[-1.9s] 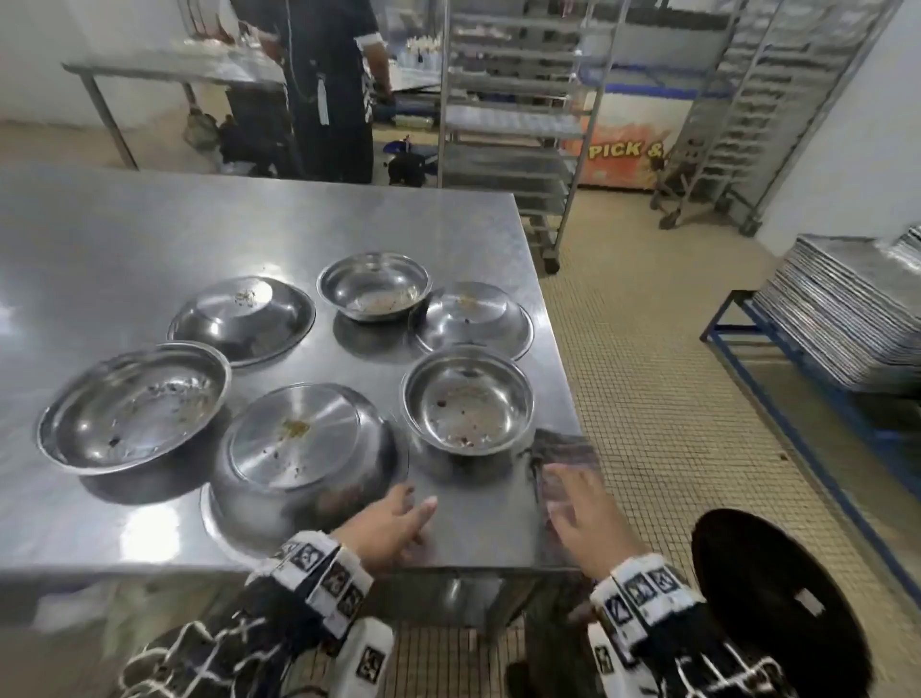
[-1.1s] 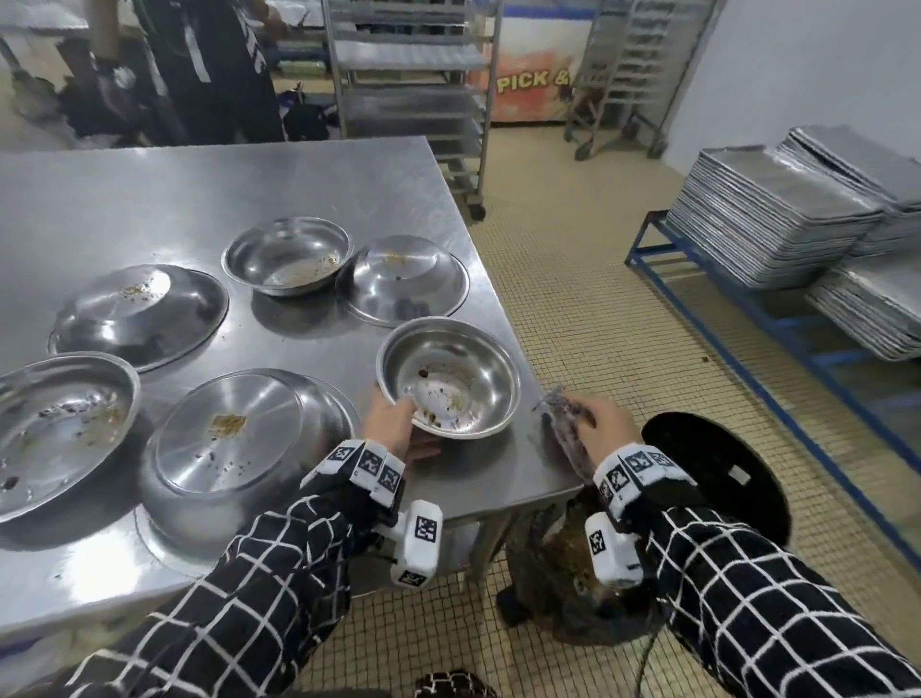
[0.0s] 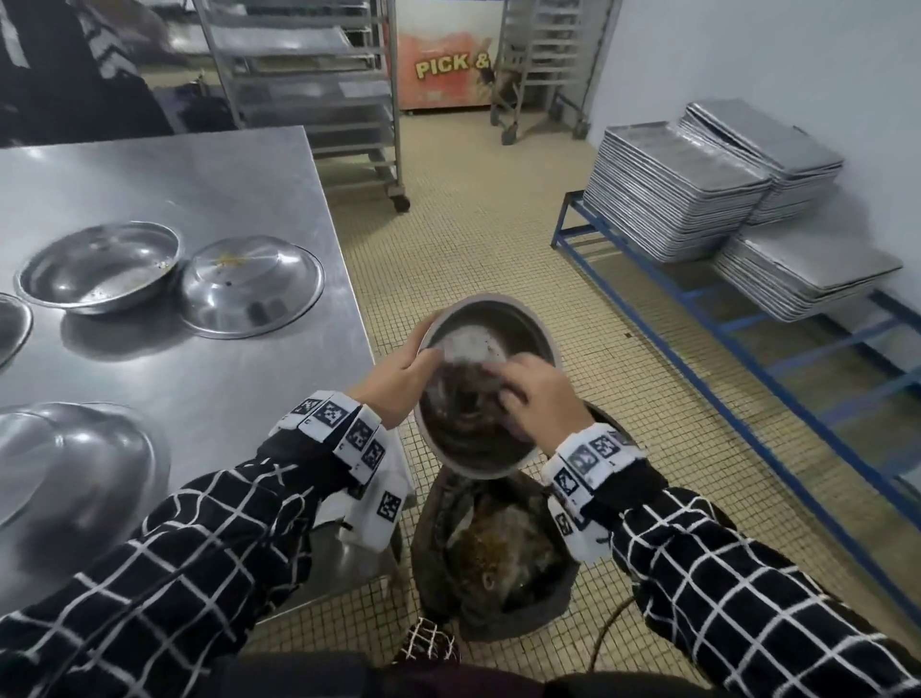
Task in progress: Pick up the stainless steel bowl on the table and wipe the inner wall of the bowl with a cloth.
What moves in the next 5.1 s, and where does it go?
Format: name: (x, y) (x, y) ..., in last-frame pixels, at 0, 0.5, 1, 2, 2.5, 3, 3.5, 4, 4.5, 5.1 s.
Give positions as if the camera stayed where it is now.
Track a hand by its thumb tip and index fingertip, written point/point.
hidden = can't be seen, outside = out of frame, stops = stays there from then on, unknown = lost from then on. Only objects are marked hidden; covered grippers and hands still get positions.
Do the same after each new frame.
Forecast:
small stainless steel bowl: (486, 386) (510, 313) (520, 289) (523, 258) (537, 258) (524, 286) (526, 297) (487, 269) (508, 277) (513, 283)
gray-brown cloth: (472, 386) (514, 340) (531, 325) (532, 316) (492, 312) (569, 250) (591, 288) (568, 301) (494, 327) (535, 310)
left hand: (452, 338)/(455, 307) (476, 287)/(491, 235) (486, 271)/(507, 228) (474, 245)/(481, 203) (482, 237)/(493, 201) (485, 266)/(495, 239) (504, 270)/(474, 243) (444, 275)/(441, 265) (464, 241)/(474, 221) (479, 239)/(483, 229)
right hand: (507, 384)/(488, 359) (522, 355)/(513, 335) (545, 316)/(536, 305) (532, 317)/(528, 296) (494, 338)/(477, 309) (551, 294)/(576, 244) (583, 289)/(582, 295) (572, 295)/(565, 296) (495, 353)/(486, 323) (530, 336)/(523, 305)

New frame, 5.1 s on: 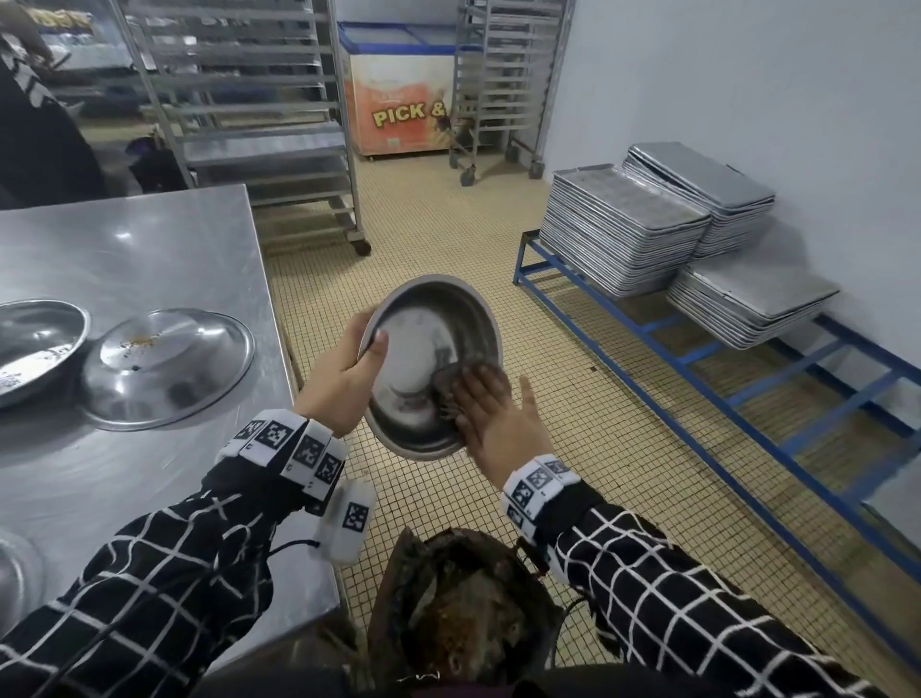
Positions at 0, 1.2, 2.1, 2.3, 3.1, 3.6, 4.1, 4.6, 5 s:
small stainless steel bowl: (430, 367) (389, 356) (419, 354) (422, 369) (422, 347) (413, 353) (415, 390) (421, 389) (434, 359)
gray-brown cloth: (466, 384) (483, 381) (435, 397) (489, 344) (509, 367) (391, 418) (456, 365) (493, 339) (519, 330)
left hand: (388, 325)/(396, 311) (345, 363)/(330, 332) (362, 325)/(375, 305) (360, 334)/(383, 327) (378, 358)/(374, 330) (353, 325)/(352, 312) (351, 349)/(378, 349) (346, 345)/(381, 340) (366, 334)/(378, 330)
right hand: (460, 415)/(454, 378) (474, 393)/(472, 394) (420, 421)/(425, 390) (461, 379)/(477, 331) (500, 360)/(492, 361) (382, 442)/(383, 442) (461, 394)/(453, 359) (489, 348)/(487, 348) (508, 328)/(505, 326)

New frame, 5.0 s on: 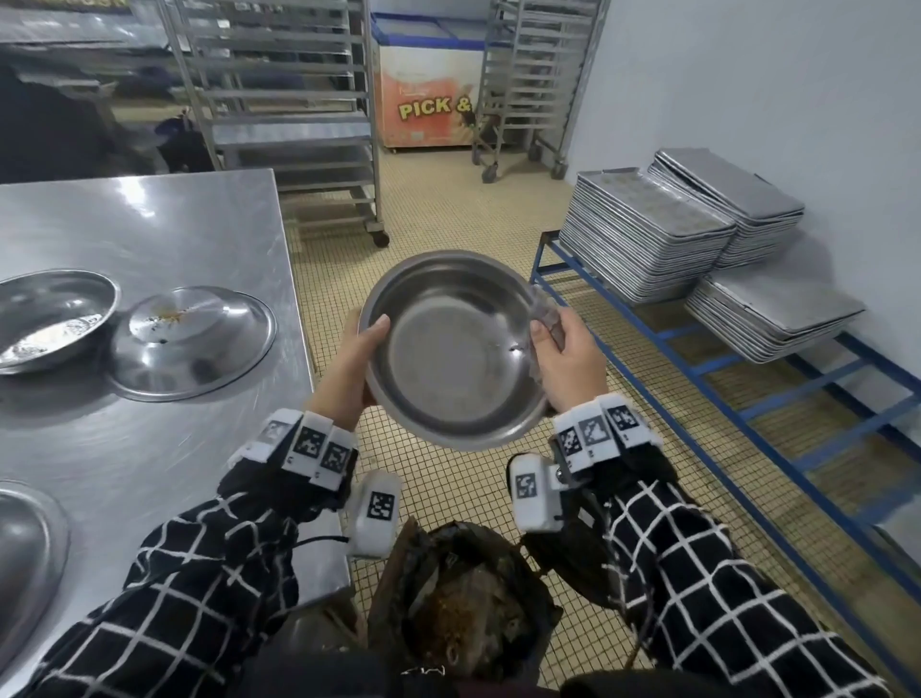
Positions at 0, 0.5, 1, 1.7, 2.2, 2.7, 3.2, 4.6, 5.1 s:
small stainless steel bowl: (458, 348) (460, 340) (450, 319) (427, 290) (441, 346) (431, 319) (399, 309) (437, 353) (445, 354)
gray-brown cloth: (544, 325) (560, 326) (550, 315) (523, 322) (539, 320) (518, 355) (467, 359) (483, 279) (446, 308)
left hand: (394, 319)/(403, 317) (394, 316)/(410, 328) (390, 306)/(386, 290) (355, 292)/(383, 294) (382, 324)/(396, 314) (359, 317)/(373, 313) (344, 306)/(330, 309) (377, 315)/(398, 335) (377, 318)/(400, 335)
right hand: (534, 323)/(530, 320) (550, 320)/(545, 326) (538, 306)/(537, 304) (511, 309)/(517, 305) (531, 311)/(526, 312) (507, 343)/(500, 351) (459, 384)/(462, 345) (477, 320)/(494, 270) (434, 360)/(441, 305)

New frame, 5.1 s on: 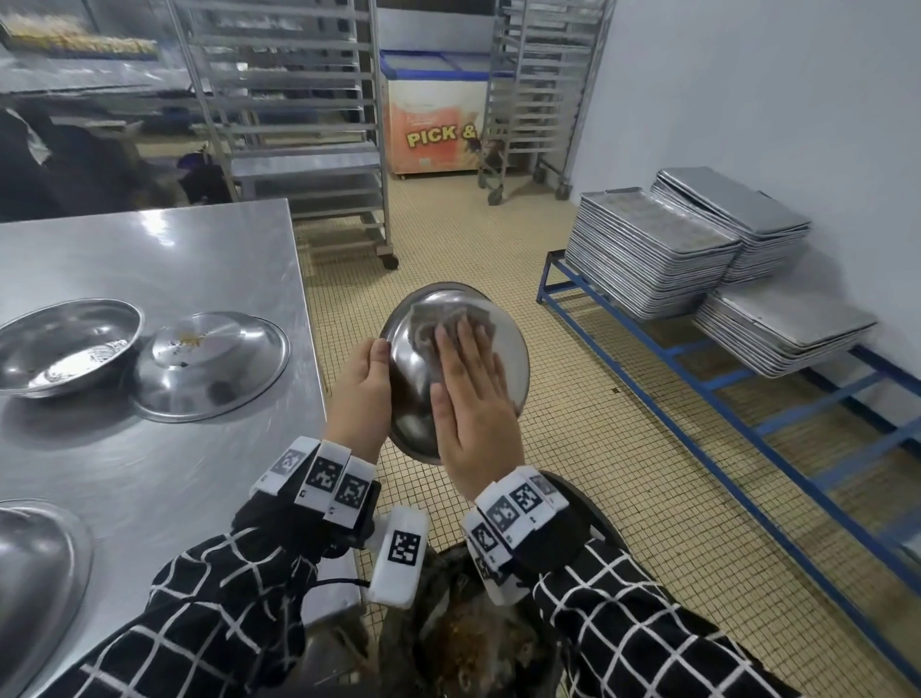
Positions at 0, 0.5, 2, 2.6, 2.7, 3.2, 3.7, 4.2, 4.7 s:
small stainless steel bowl: (452, 371) (441, 368) (459, 429) (448, 404) (453, 402) (456, 396) (460, 421) (448, 442) (444, 417)
gray-brown cloth: (452, 328) (506, 357) (510, 365) (470, 335) (500, 336) (504, 330) (534, 369) (457, 343) (501, 352)
left hand: (388, 339)/(410, 354) (375, 338)/(400, 351) (422, 368)/(434, 382) (409, 354)/(431, 367) (406, 351)/(430, 366) (419, 347)/(438, 374) (395, 370)/(413, 370) (412, 374)/(430, 391) (411, 360)/(426, 385)
right hand: (441, 378)/(448, 325) (503, 393)/(517, 351) (516, 363)/(502, 372) (474, 375)/(470, 343) (513, 363)/(510, 333) (515, 361)/(524, 321) (538, 364)/(518, 378) (457, 392)/(449, 363) (475, 395)/(482, 356)

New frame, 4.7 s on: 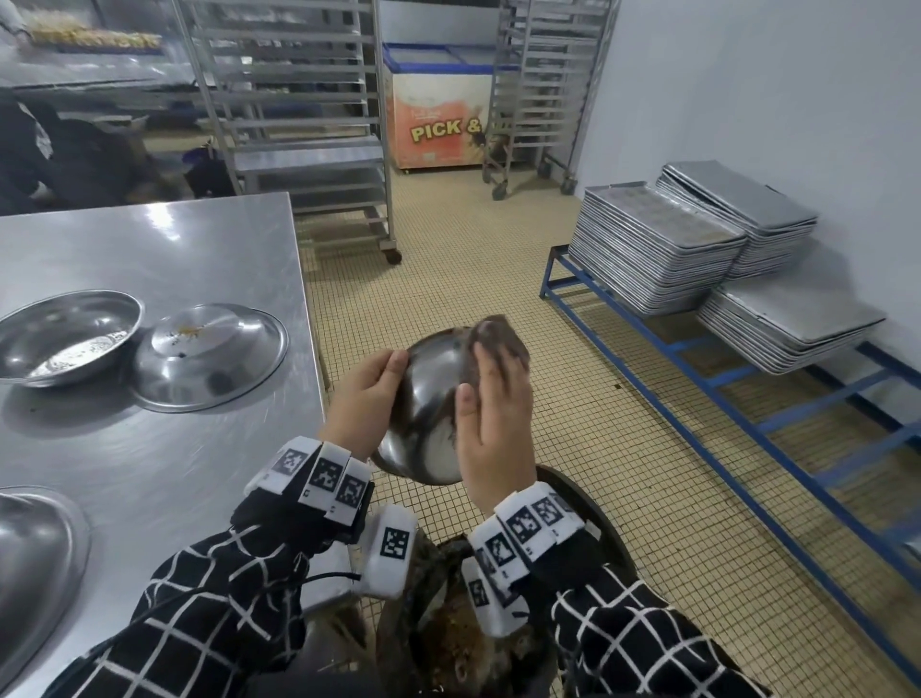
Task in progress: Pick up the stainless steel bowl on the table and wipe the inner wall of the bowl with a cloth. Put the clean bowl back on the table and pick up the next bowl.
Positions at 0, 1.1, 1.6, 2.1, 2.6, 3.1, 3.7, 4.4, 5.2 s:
small stainless steel bowl: (436, 407) (446, 433) (445, 392) (449, 389) (398, 405) (230, 435) (212, 468) (193, 464) (193, 464)
gray-brown cloth: (494, 343) (464, 329) (515, 327) (498, 309) (469, 434) (314, 464) (285, 438) (194, 335) (126, 295)
left hand: (403, 351)/(419, 375) (407, 372)/(420, 390) (384, 350)/(408, 366) (413, 349)/(429, 372) (323, 360)/(331, 399) (127, 482)/(131, 460) (116, 526)/(108, 507) outside (8, 363)/outside
right hand: (466, 385)/(475, 347) (471, 344)/(473, 329) (516, 353)/(512, 335) (492, 348)/(501, 323) (463, 367)/(436, 387) (287, 433)/(284, 435) (259, 454)/(264, 444) (191, 334)/(182, 341) (116, 305)/(135, 313)

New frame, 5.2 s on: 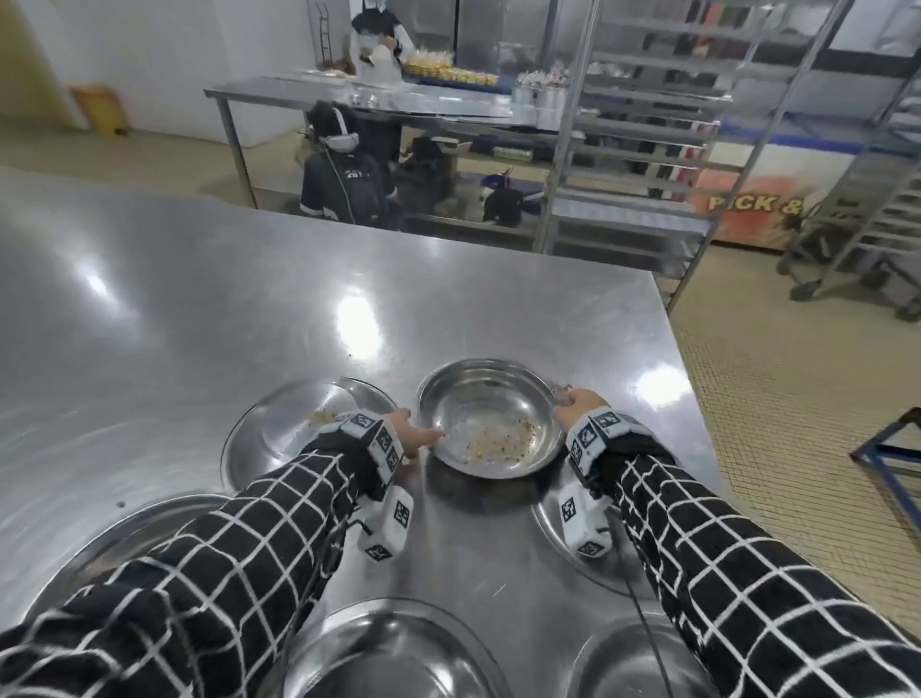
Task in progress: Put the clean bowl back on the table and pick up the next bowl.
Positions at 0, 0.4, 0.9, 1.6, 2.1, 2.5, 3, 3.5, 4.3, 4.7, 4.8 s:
small stainless steel bowl: (491, 419) (498, 380) (783, 383) outside outside outside outside outside outside outside outside
gray-brown cloth: (561, 396) (579, 375) outside outside outside outside outside outside outside outside outside
left hand: (447, 433)/(408, 424) (449, 383)/(433, 358) (721, 386)/(738, 379) outside outside outside outside outside outside outside outside
right hand: (553, 407)/(558, 415) (571, 373)/(564, 387) outside outside outside outside outside outside outside outside outside

